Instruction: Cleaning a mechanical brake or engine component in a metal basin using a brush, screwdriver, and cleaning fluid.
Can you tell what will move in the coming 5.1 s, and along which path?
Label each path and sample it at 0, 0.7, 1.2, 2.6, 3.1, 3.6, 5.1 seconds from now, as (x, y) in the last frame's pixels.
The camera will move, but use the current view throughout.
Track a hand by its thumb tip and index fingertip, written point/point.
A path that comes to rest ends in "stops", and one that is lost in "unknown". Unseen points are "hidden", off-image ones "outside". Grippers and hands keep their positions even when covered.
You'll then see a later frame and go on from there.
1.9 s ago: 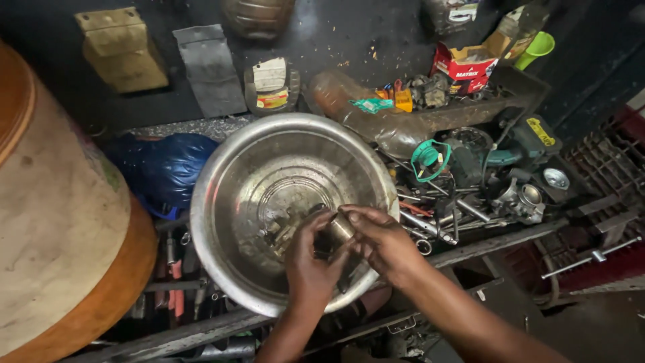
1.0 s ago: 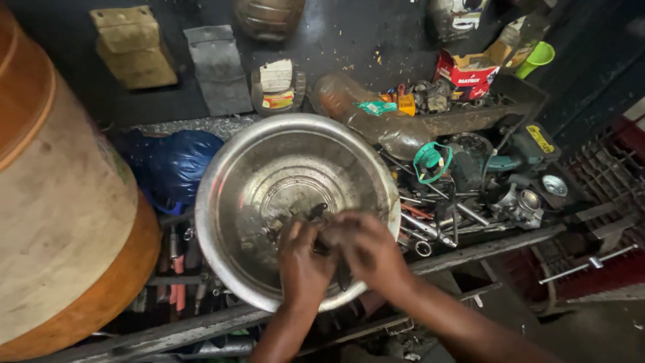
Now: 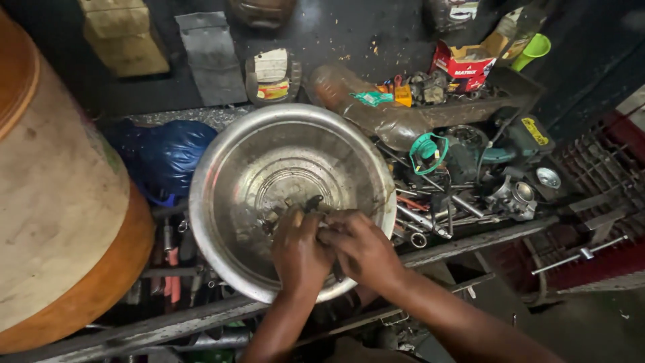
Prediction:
small shiny metal cylinder: (324, 236) (325, 233) (326, 237) (318, 242) (316, 247) (321, 233) (324, 235)
left hand: (323, 231)/(320, 218) (335, 239)/(319, 220) (339, 243)/(326, 223) (329, 241)/(315, 220) (328, 251)/(317, 233) (333, 239)/(319, 221) (331, 239)/(324, 215)
right hand: (338, 243)/(324, 231) (342, 225)/(336, 214) (340, 237)/(333, 226) (337, 248)/(331, 238) (336, 243)/(327, 231) (342, 226)/(336, 213) (344, 230)/(336, 216)

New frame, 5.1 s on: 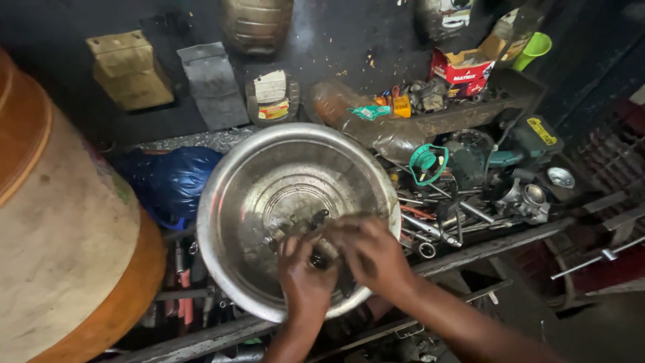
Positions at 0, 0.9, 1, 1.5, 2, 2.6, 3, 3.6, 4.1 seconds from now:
small shiny metal cylinder: (322, 251) (326, 249) (321, 252) (323, 252) (334, 244) (326, 257) (321, 260) (326, 251) (322, 255)
left hand: (330, 254)/(320, 231) (334, 251)/(317, 235) (336, 254)/(319, 232) (337, 257)/(318, 237) (344, 254)/(328, 225) (343, 254)/(330, 228) (333, 258)/(324, 230) (339, 258)/(324, 228) (331, 258)/(325, 231)
right hand: (342, 245)/(332, 232) (344, 239)/(332, 226) (337, 256)/(325, 247) (340, 253)/(330, 244) (349, 234)/(344, 224) (346, 254)/(337, 250) (343, 256)/(330, 246) (344, 247)/(333, 234) (343, 254)/(329, 243)

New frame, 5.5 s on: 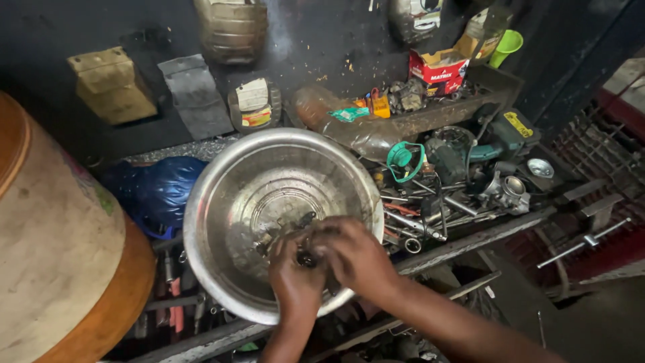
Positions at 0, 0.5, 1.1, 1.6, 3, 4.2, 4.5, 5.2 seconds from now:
left hand: (324, 252)/(310, 237) (328, 255)/(305, 247) (319, 260)/(307, 244) (332, 252)/(311, 241) (329, 253)/(316, 222) (323, 243)/(313, 215) stops
right hand: (326, 252)/(316, 243) (327, 248)/(316, 235) (327, 266)/(311, 256) (342, 237)/(330, 230) (332, 244)/(323, 235) (332, 244)/(324, 238) (335, 244)/(321, 227) (327, 242)/(317, 229)

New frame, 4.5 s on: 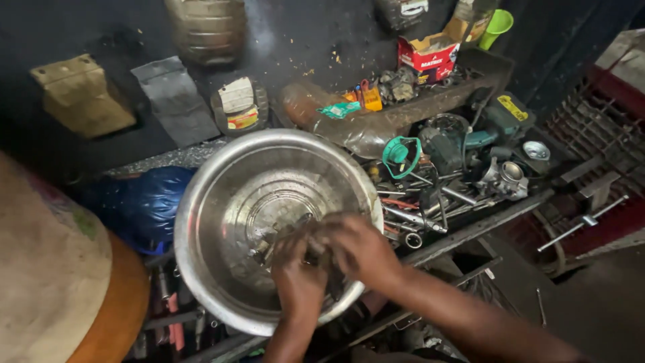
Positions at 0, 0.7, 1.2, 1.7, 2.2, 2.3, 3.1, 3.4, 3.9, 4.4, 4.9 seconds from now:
small shiny metal cylinder: (313, 252) (310, 249) (305, 255) (307, 248) (302, 255) (304, 253) (299, 251) (294, 253) (296, 251) (300, 249) (304, 261)
small dark scrap of abrasive paper: hidden hidden hidden hidden hidden (316, 231) (315, 229) (306, 238) (305, 239) (313, 231) hidden
left hand: (323, 247)/(312, 221) (327, 251)/(310, 222) (313, 252)/(307, 232) (320, 252)/(306, 232) (316, 254)/(301, 235) (318, 259)/(300, 236) (313, 255)/(292, 235) (313, 254)/(290, 233) (316, 255)/(292, 234) (317, 261)/(295, 241) (317, 261)/(301, 238)
right hand: (335, 248)/(320, 233) (326, 248)/(315, 236) (323, 254)/(309, 247) (325, 245)/(311, 238) (318, 256)/(299, 248) (329, 230)/(314, 219) (328, 214)/(313, 210) (321, 244)/(307, 244) (317, 244)/(305, 237) (323, 225)/(314, 221) (326, 258)/(306, 247)

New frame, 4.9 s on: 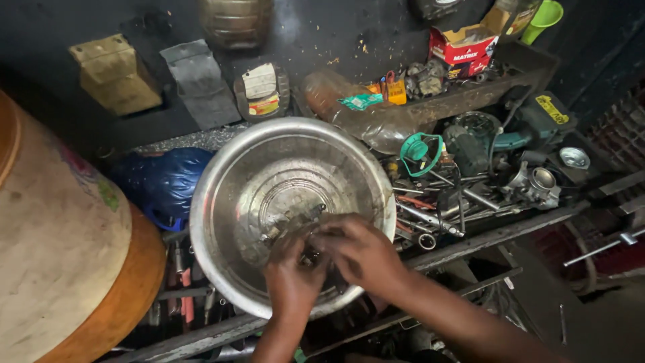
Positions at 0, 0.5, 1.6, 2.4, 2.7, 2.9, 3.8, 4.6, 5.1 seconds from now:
small shiny metal cylinder: (312, 251) (315, 244) (324, 247) (331, 240) (330, 240) (337, 240) (325, 239) stops
left hand: (325, 252)/(311, 228) (323, 252)/(314, 226) (336, 251)/(320, 231) (341, 250)/(327, 223) (350, 243)/(334, 219) (350, 246)/(337, 219) (341, 246)/(326, 216) (340, 248)/(324, 215) (341, 251)/(327, 215)
right hand: (333, 251)/(314, 238) (334, 243)/(321, 229) (339, 256)/(328, 243) (357, 238)/(343, 224) (349, 254)/(337, 245) (352, 235)/(346, 226) (348, 255)/(338, 241) (351, 239)/(341, 227) (357, 250)/(341, 245)

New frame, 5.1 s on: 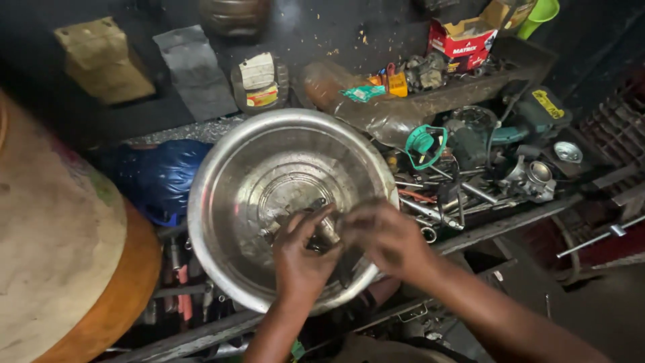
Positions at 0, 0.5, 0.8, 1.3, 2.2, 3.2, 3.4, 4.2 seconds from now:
small shiny metal cylinder: (326, 232) (325, 237) (335, 234) (336, 237) (332, 230) (328, 229) (320, 229) (310, 238)
small dark scrap of abrasive paper: (343, 226) (345, 223) (346, 221) (346, 221) (345, 221) (343, 219) (334, 231) (323, 223)
left hand: (342, 240)/(329, 204) (339, 240)/(335, 208) (348, 243)/(338, 208) (355, 243)/(340, 210) (343, 239)/(333, 203) (348, 238)/(325, 205) (339, 238)/(322, 204) (327, 242)/(306, 215)
right hand: (359, 239)/(344, 234) (357, 257)/(333, 245) (367, 231)/(346, 223) (368, 226)/(346, 218) (355, 230)/(347, 219) (360, 230)/(347, 225) (349, 246)/(335, 245) (346, 227)/(325, 221)

